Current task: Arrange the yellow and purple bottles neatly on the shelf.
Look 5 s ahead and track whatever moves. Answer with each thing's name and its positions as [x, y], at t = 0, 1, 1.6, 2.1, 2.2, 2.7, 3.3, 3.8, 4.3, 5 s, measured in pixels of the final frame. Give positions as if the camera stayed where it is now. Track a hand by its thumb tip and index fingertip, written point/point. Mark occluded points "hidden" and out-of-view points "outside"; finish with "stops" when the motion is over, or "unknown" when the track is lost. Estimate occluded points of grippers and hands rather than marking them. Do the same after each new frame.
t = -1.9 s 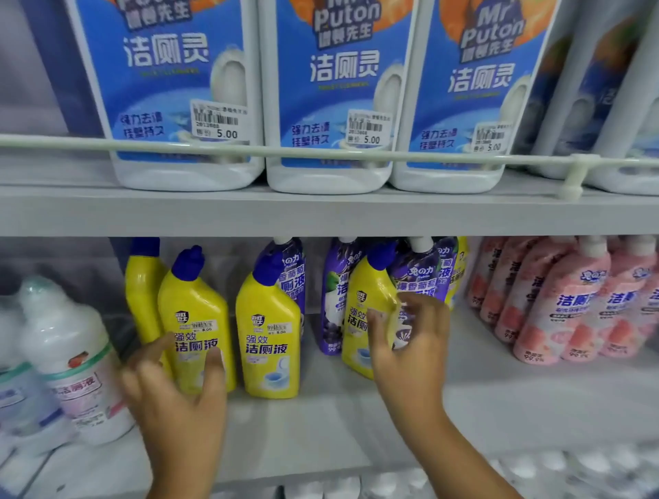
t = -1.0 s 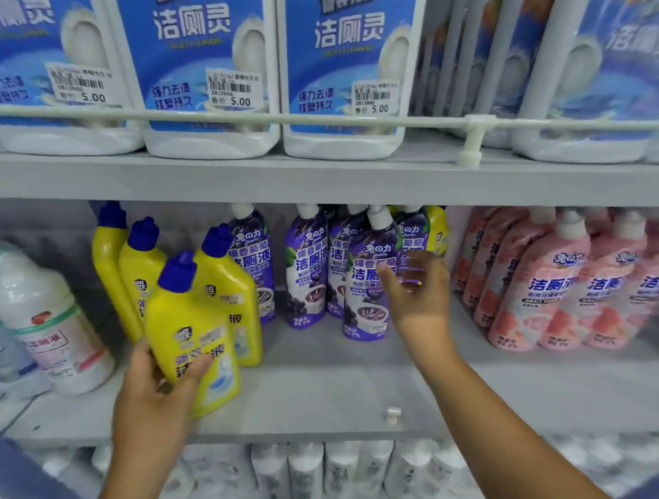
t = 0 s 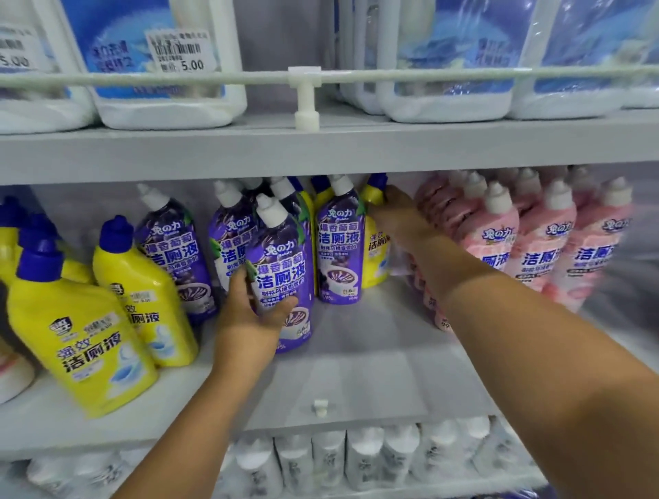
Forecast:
yellow bottle with blue cap: [375, 235] [241, 316] [190, 297] stops
yellow bottle with blue cap: [305, 211] [305, 211] [305, 211] [305, 211] [305, 211] [305, 211] [305, 211] [305, 211] [299, 241] [277, 287]
purple bottle with white cap: [281, 276] [296, 262] [296, 262] [300, 261] [298, 262] [323, 263] [356, 250] [386, 247] stops
purple bottle with white cap: [340, 245] [340, 245] [377, 248] [362, 237] [356, 236] [369, 238] [376, 226] stops
purple bottle with white cap: [293, 211] [293, 211] [293, 211] [293, 211] [293, 211] [293, 211] [281, 238] [337, 268] [432, 282] [435, 279]
left hand: [292, 301]/[263, 272] [260, 331]/[237, 306] [246, 330]/[231, 348] [313, 284]/[287, 276] [311, 288]/[286, 277] [330, 287]/[310, 276] [304, 230]/[251, 199] [366, 251]/[325, 214] [310, 188]/[287, 201] [284, 215]/[279, 238]
right hand: [357, 202]/[366, 209] [336, 222]/[341, 222] [371, 241]/[387, 223] [353, 224]/[368, 212] [347, 225]/[362, 211] [363, 229]/[380, 208] [329, 261]/[390, 219] [332, 300]/[344, 264] [409, 302]/[437, 271] [327, 205]/[332, 196]

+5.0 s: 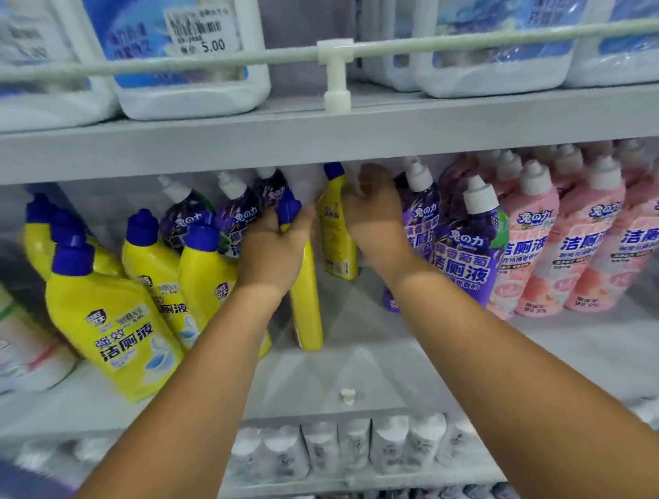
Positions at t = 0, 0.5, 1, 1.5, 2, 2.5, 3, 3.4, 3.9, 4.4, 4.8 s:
yellow bottle with blue cap: [303, 278] [223, 333] outside [106, 356] stops
yellow bottle with blue cap: [338, 226] [318, 251] [184, 337] [151, 327] [160, 322] stops
purple bottle with white cap: [237, 218] [237, 218] [237, 218] [237, 218] [237, 218] [237, 218] [237, 218] [237, 218] [237, 218] [237, 218] [243, 205]
purple bottle with white cap: [419, 216] [419, 216] [419, 216] [419, 216] [419, 216] [403, 239] [354, 227] [356, 219] [351, 213] stops
purple bottle with white cap: [399, 212] [399, 212] [399, 212] [399, 212] [399, 212] [399, 212] [399, 212] [399, 212] [409, 222] [386, 201] [386, 201]
purple bottle with white cap: [468, 255] [468, 255] [468, 255] [468, 255] [468, 255] [458, 270] [452, 269] [454, 269] [454, 269] [427, 256] [406, 240]
left hand: [306, 204]/[301, 227] [261, 329]/[238, 299] outside [18, 338]/outside [335, 319]/[331, 309] [412, 262]/[393, 244] [362, 241]/[345, 224] [355, 231]/[341, 211] [429, 215]/[391, 168] [313, 204]/[291, 184] [274, 210]/[218, 188]
right hand: [349, 192]/[354, 183] [304, 237]/[318, 225] [153, 336]/[177, 288] [115, 324]/[167, 282] [452, 307]/[466, 291] [444, 308]/[461, 284] [443, 315]/[455, 286] [446, 319]/[457, 286] [444, 316]/[458, 286] [419, 299]/[430, 276] [405, 280]/[410, 263]

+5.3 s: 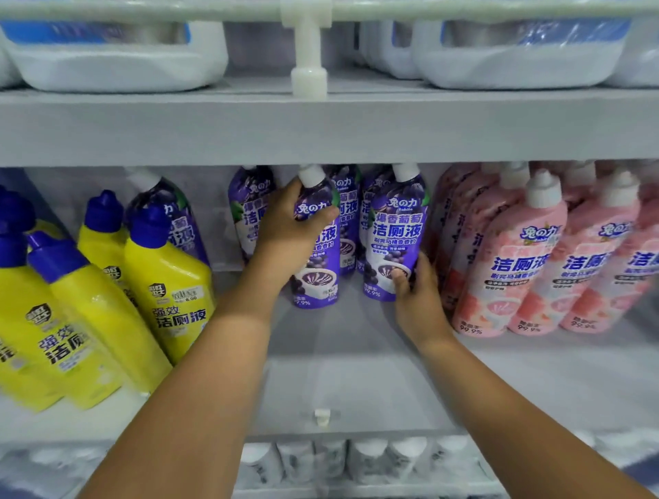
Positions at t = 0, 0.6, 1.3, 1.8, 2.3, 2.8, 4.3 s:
purple bottle with white cap: [170, 218] [170, 218] [170, 218] [170, 218] [170, 218] [158, 209] [339, 271]
purple bottle with white cap: [316, 242] [336, 226] [342, 227] [340, 228] [339, 216] stops
purple bottle with white cap: [395, 235] [390, 225] [395, 225] [394, 226] [393, 201] stops
purple bottle with white cap: [252, 211] [252, 211] [252, 211] [252, 211] [252, 211] [255, 226] [410, 265]
left hand: [334, 206]/[318, 181] [342, 262]/[313, 221] [344, 262]/[325, 225] [333, 257]/[317, 236] [167, 182]/[157, 184] [156, 190]/[140, 191] [351, 316]/[328, 280]
right hand: [394, 267]/[399, 252] [376, 272]/[395, 247] [375, 261]/[399, 231] [379, 261]/[399, 233] [257, 198]/[268, 183] [240, 164]/[252, 163] [393, 306]/[412, 271]

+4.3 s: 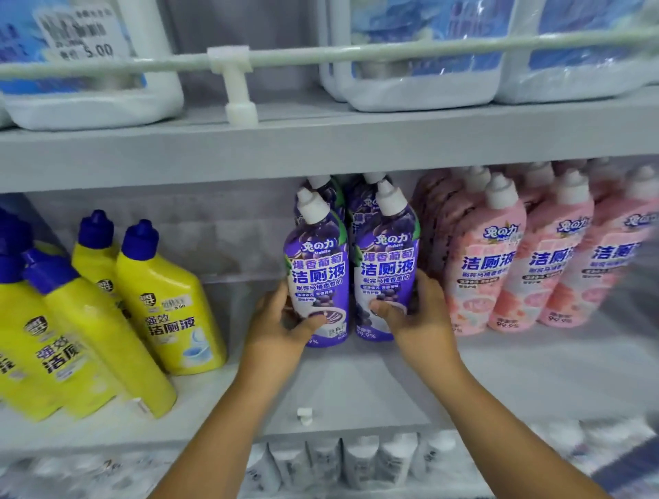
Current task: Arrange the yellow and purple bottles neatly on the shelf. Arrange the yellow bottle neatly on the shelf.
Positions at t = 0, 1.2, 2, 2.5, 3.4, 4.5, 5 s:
yellow bottle with blue cap: [99, 273] [99, 273] [99, 273] [99, 273] [99, 273] [99, 273] [82, 265]
yellow bottle with blue cap: [171, 307] [171, 307] [152, 310] [197, 276] [207, 244] [145, 228] [145, 228]
yellow bottle with blue cap: [105, 340] [105, 340] [90, 333] [149, 281] [169, 245] [124, 233] [124, 233]
purple bottle with white cap: [318, 276] [323, 252] stops
purple bottle with white cap: [386, 268] [376, 245] stops
left hand: [331, 318]/[310, 285] [320, 299]/[312, 280] [162, 364]/[83, 338] [199, 316]/[175, 289] [203, 266]/[191, 257] [200, 297]/[195, 283] [14, 397]/outside
right hand: [371, 307]/[390, 273] [368, 297]/[380, 271] [159, 335]/[177, 295] [220, 296]/[242, 277] [243, 258]/[254, 244] [232, 268]/[258, 256] [77, 258]/[92, 220]

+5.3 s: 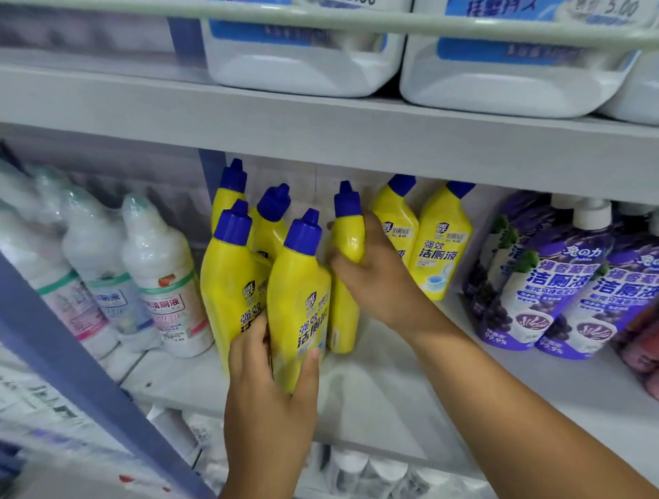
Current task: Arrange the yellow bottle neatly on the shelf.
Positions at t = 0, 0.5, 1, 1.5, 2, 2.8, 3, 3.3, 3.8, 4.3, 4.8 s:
yellow bottle with blue cap: [268, 237] [268, 237] [268, 237] [268, 237] [268, 237] [268, 237] [268, 237] [268, 237] [268, 237] [307, 278] [468, 289]
yellow bottle with blue cap: [347, 270] [460, 300] [474, 302] [493, 305] [476, 310] [455, 260] [450, 255] [451, 255] [467, 235] stops
yellow bottle with blue cap: [299, 309] [352, 295] [376, 299] [373, 284] [380, 280] [385, 251] [384, 250] [384, 249] [410, 234] stops
yellow bottle with blue cap: [232, 288] [232, 288] [232, 288] [232, 288] [232, 288] [232, 288] [232, 288] [232, 288] [232, 288] [252, 299] [381, 288]
left hand: [317, 351]/[270, 308] [375, 342]/[338, 314] [402, 356]/[362, 296] [372, 334]/[366, 311] [381, 311]/[367, 294] [377, 279]/[372, 263] [376, 279]/[369, 258] [374, 277]/[366, 256] [316, 370]/[324, 355] [265, 332]/[248, 311] [379, 320]/[367, 289]
right hand: [329, 247]/[338, 213] [451, 282]/[455, 237] [460, 311]/[461, 287] [450, 344]/[472, 309] [418, 364]/[454, 291] [400, 280]/[454, 267] [401, 283]/[446, 260] [408, 285]/[449, 262] [377, 291]/[384, 280] [309, 298]/[320, 287] [462, 314]/[465, 290]

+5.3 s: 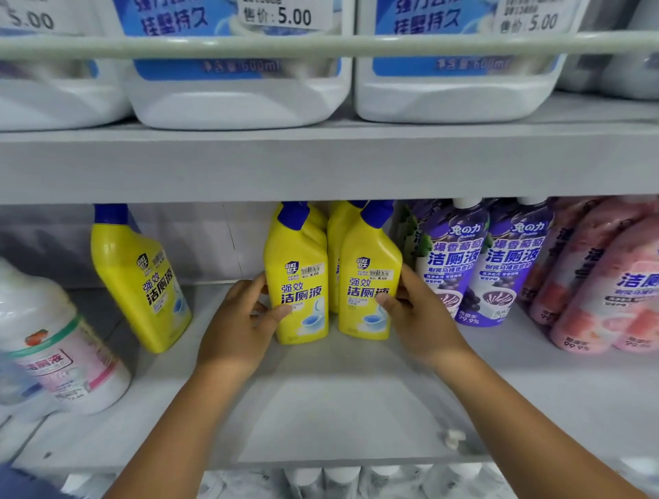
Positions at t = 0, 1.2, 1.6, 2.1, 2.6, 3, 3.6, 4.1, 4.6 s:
yellow bottle with blue cap: [141, 283] [284, 319] [294, 300] [296, 301] [297, 301] [298, 302] [298, 300] [303, 299] [303, 299]
yellow bottle with blue cap: [369, 278] [357, 272] stops
yellow bottle with blue cap: [297, 280] [314, 259] stops
left hand: [289, 306]/[282, 280] [296, 332]/[276, 304] [320, 347]/[273, 290] [304, 317]/[269, 288] [253, 230]/[305, 238] [263, 232]/[309, 246] [302, 312]/[274, 279] [311, 325]/[281, 290] [310, 323]/[282, 296]
right hand: [381, 297]/[376, 276] [375, 292]/[365, 279] [355, 288]/[378, 252] [371, 280]/[372, 257] [387, 222]/[361, 229] [388, 222]/[358, 230] [370, 279]/[365, 267] [358, 294]/[368, 271] [364, 294]/[370, 280]

